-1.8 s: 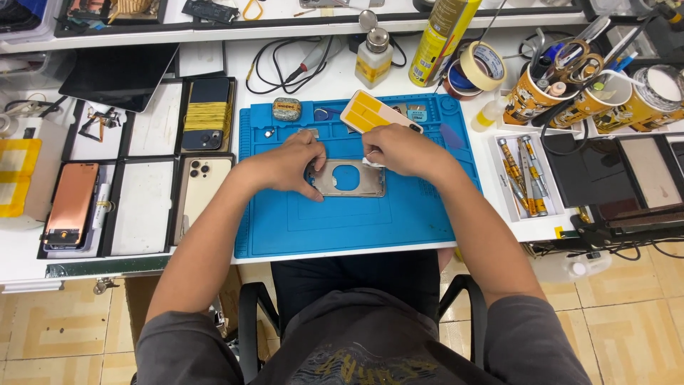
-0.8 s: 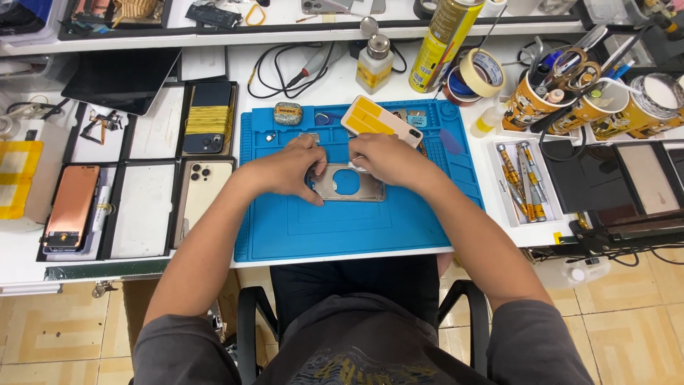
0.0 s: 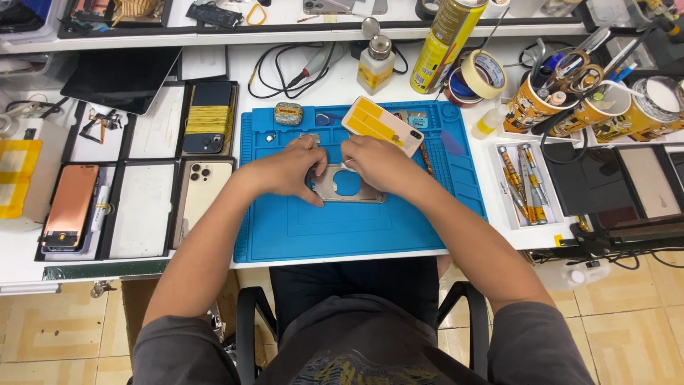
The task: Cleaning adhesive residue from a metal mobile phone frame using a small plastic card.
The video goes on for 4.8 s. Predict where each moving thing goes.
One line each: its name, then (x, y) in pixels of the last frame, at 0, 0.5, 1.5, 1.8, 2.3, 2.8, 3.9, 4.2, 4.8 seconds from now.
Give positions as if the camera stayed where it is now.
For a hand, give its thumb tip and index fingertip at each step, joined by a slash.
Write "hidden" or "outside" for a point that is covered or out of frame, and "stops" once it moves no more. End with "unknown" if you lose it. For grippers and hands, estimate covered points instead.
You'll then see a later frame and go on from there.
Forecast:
metal phone frame: (347, 184) (347, 183) (350, 183) (350, 183) (352, 183) (363, 192) stops
left hand: (320, 207)/(316, 178) (320, 207)/(316, 177) (321, 206)/(318, 176) (321, 206)/(320, 177) (325, 208)/(324, 177) (528, 284)/(523, 267) (614, 371)/(589, 357) (612, 371)/(586, 361) (616, 370)/(580, 359)

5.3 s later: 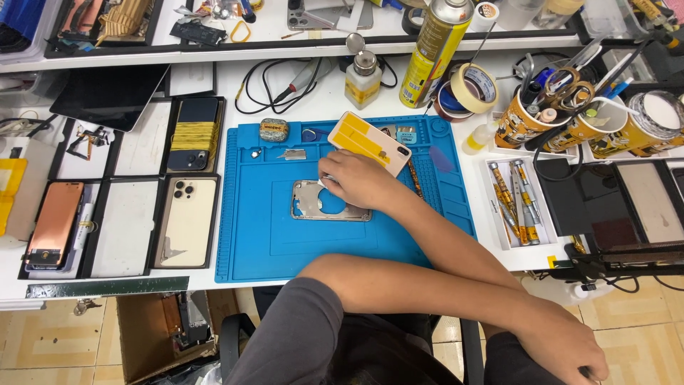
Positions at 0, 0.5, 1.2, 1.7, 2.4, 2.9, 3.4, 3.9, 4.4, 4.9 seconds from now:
small white wipe: (323, 183) (323, 183) (324, 182) (325, 182) (333, 180) (335, 174) (338, 173) (344, 169) stops
left hand: (593, 384)/(568, 372) outside/(568, 371) (595, 383)/(567, 371) outside/(565, 371) (594, 384)/(561, 363) (497, 279)/(486, 270) (305, 198)/(299, 156) (312, 218)/(314, 161) (312, 218)/(313, 168) (310, 217)/(310, 170)
right hand: (324, 180)/(326, 178) (325, 182)/(326, 179) (326, 181)/(327, 178) (327, 180)/(328, 178) (335, 180)/(335, 180) (336, 174)/(333, 169) (338, 170)/(335, 169) (336, 173)/(334, 170) (340, 169)/(336, 164) (343, 173)/(338, 169)

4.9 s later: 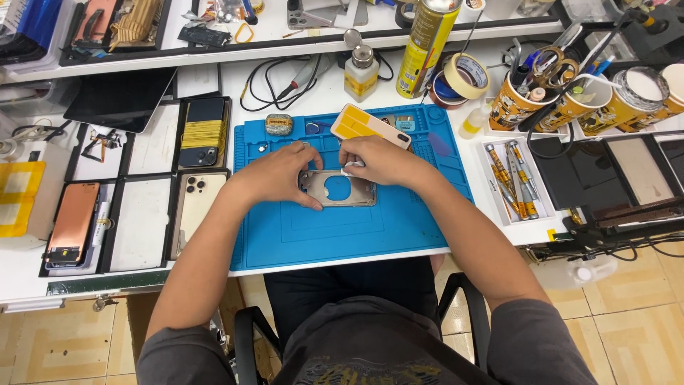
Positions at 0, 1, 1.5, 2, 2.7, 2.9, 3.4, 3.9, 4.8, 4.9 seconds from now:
right hand: (348, 170)/(343, 166) (342, 167)/(338, 167) (352, 167)/(349, 168) (354, 167)/(349, 168) (355, 167)/(352, 168) (343, 167)/(339, 168) (342, 168)/(339, 170) (351, 168)/(348, 169) (356, 169)/(353, 169) (361, 167)/(358, 168)

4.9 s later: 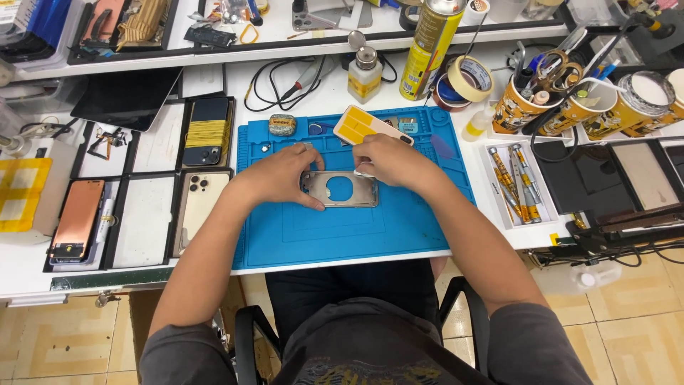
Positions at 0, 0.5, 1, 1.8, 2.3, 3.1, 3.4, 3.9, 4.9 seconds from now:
metal phone frame: (340, 189) (340, 190) (341, 189) (338, 190) (338, 190) (336, 190) (336, 190) (337, 191) (337, 158)
small white wipe: (361, 171) (357, 171) (351, 172) (353, 172) (345, 173) (356, 174) (358, 173) (349, 174) (353, 135)
left hand: (321, 212)/(318, 169) (310, 217)/(315, 168) (314, 212)/(316, 167) (310, 213)/(314, 168) (310, 212)/(314, 167) (303, 216)/(312, 168) (304, 216)/(311, 169) (307, 213)/(313, 168) (305, 151)/(312, 111)
right hand: (362, 169)/(359, 169) (357, 169)/(354, 169) (353, 168)/(349, 168) (353, 170)/(350, 170) (346, 169)/(341, 169) (357, 170)/(353, 171) (358, 171)/(355, 170) (349, 169)/(345, 168) (349, 128)/(348, 125)

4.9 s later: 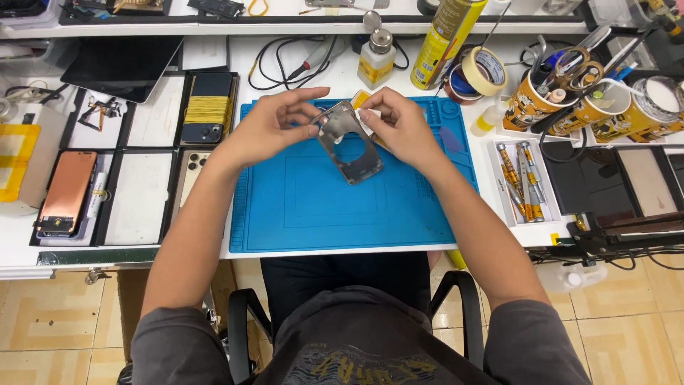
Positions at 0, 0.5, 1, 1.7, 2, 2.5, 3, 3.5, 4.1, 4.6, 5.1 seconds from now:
metal phone frame: (348, 142) (339, 146) (338, 150) (336, 154) stops
small white wipe: (367, 120) (369, 114) (367, 133) (358, 132) (340, 140) (333, 143) (322, 154) (325, 147) (332, 136) (329, 131) (326, 147)
left hand: (317, 132)/(328, 91) (339, 134)/(343, 130) (337, 133)/(343, 137) (361, 180)/(358, 126) (352, 160)/(355, 121) (345, 168)/(358, 135) (344, 170)/(354, 128) (342, 167)/(355, 126) (345, 172)/(345, 115) (344, 169)/(343, 119) (346, 164)/(356, 136)
right hand: (363, 112)/(362, 109) (365, 113)/(365, 104) (356, 137)/(355, 131) (354, 133)/(351, 124) (345, 136)/(337, 127) (344, 144)/(331, 135) (336, 152)/(323, 146) (340, 148)/(325, 140) (346, 138)/(332, 127) (346, 131)/(328, 122) (342, 142)/(328, 140)

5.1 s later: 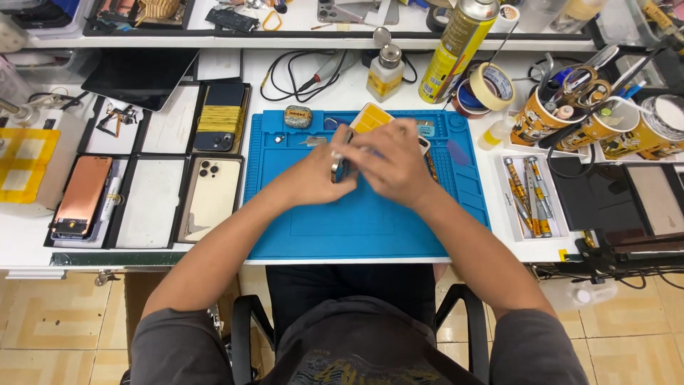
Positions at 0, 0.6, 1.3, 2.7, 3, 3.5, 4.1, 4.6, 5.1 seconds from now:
metal phone frame: (341, 160) (360, 159) (342, 165) (332, 159) (334, 156) (338, 161) stops
small white wipe: (337, 155) (366, 121) (356, 125) (333, 165) (318, 192) (330, 177) (336, 168) (337, 161) (325, 194)
left hand: (355, 172)/(366, 144) (388, 145)/(381, 119) (344, 111)/(366, 137) (344, 110)/(361, 131) (343, 109)/(362, 132) (348, 109)/(365, 131) (355, 112)/(362, 132) (354, 111)/(359, 132) (352, 109)/(356, 130)
right hand: (352, 151)/(338, 148) (375, 123)/(362, 116) (366, 123)/(356, 114) (343, 168)/(331, 162) (332, 195)/(319, 189) (345, 184)/(329, 178) (349, 174)/(338, 170) (350, 170)/(340, 168) (338, 203)/(332, 199)

